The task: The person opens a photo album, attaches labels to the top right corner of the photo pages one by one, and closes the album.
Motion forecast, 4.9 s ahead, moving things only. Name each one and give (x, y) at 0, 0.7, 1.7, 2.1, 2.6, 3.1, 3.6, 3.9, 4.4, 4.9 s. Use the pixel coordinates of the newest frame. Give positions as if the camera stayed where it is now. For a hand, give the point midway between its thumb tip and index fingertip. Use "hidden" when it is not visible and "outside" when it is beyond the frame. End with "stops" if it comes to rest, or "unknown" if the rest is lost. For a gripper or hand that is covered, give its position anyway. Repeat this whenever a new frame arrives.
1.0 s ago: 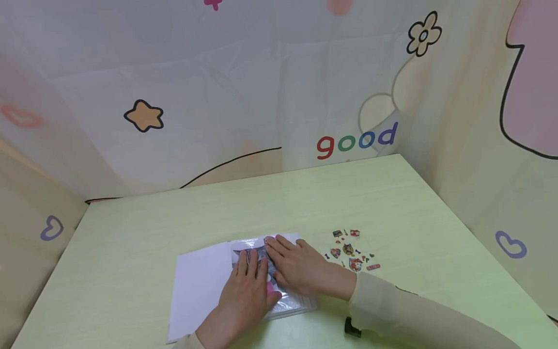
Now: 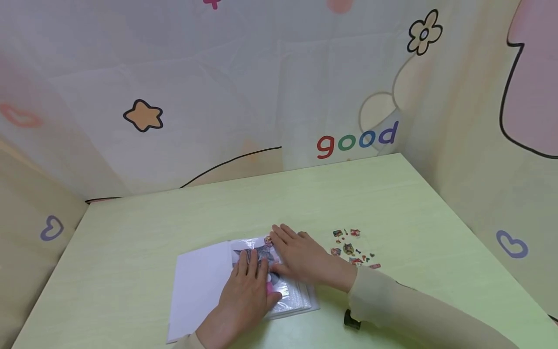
left hand: (276, 269) (276, 270) (279, 277) (282, 277) (278, 272) (269, 265) (230, 259) (206, 265) (192, 286) (198, 297)
right hand: (273, 246) (273, 247) (281, 241) (281, 236) (283, 234) (282, 239) stops

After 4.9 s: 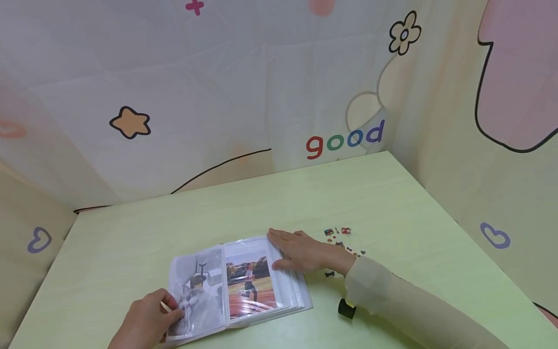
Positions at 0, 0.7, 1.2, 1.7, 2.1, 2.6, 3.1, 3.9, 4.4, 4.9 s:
left hand: (190, 302) (192, 306) (209, 293) (231, 272) (256, 259) (282, 246) (308, 237) (320, 247) stops

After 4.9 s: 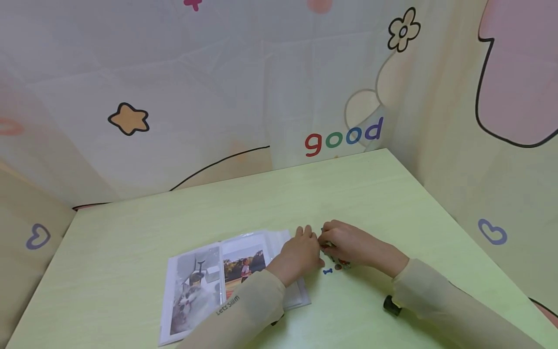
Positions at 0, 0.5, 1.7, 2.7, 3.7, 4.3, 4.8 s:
heart-shaped cartoon sticker: (325, 247) (325, 246) (327, 246) (330, 249) (282, 235) (228, 239) (212, 246)
left hand: (318, 248) (318, 245) (318, 243) (319, 242) (242, 260) (219, 265) (220, 267)
right hand: (323, 245) (323, 245) (328, 244) (331, 244) (284, 229) (233, 233) (216, 238)

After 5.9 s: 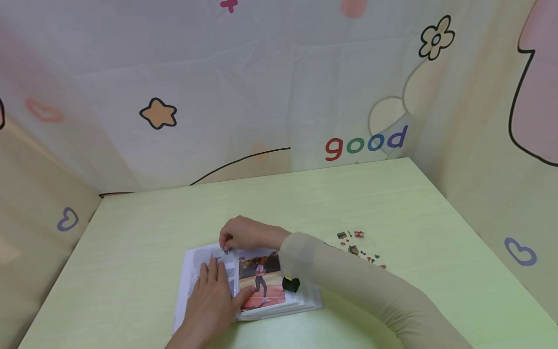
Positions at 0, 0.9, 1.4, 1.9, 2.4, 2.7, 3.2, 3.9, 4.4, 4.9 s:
left hand: (242, 267) (246, 270) (247, 274) stops
right hand: (231, 243) (235, 257) (237, 260) (238, 253) (237, 261) (238, 261) (238, 254) (237, 262) (237, 258) (237, 254)

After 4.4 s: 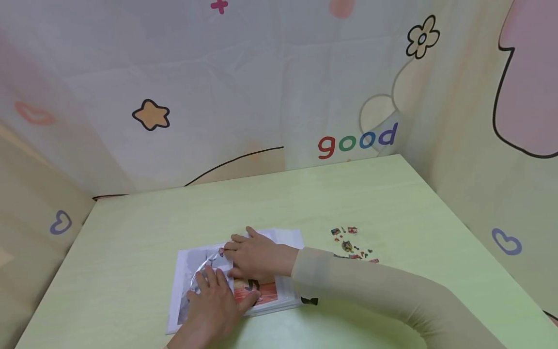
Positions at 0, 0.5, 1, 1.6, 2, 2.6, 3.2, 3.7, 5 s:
left hand: (243, 275) (243, 275) (243, 275) (244, 275) (244, 277) (242, 275) (233, 268) (238, 254) (266, 239)
right hand: (232, 257) (232, 253) (234, 256) (236, 247) (236, 246) (237, 242) (244, 235) (260, 229) (320, 218)

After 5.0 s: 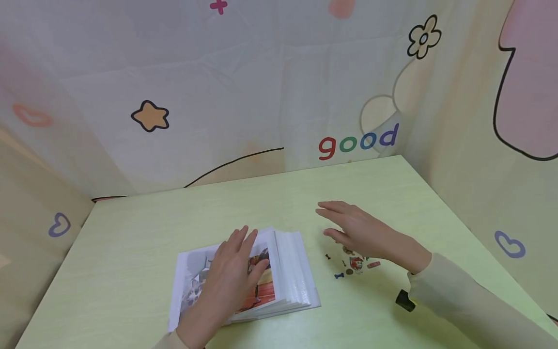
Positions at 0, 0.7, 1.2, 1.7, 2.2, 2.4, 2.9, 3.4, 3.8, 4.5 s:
left hand: (266, 241) (297, 238) (319, 238) (333, 243) (337, 246) stops
right hand: (321, 220) (343, 223) (349, 231) (350, 232) (346, 238) stops

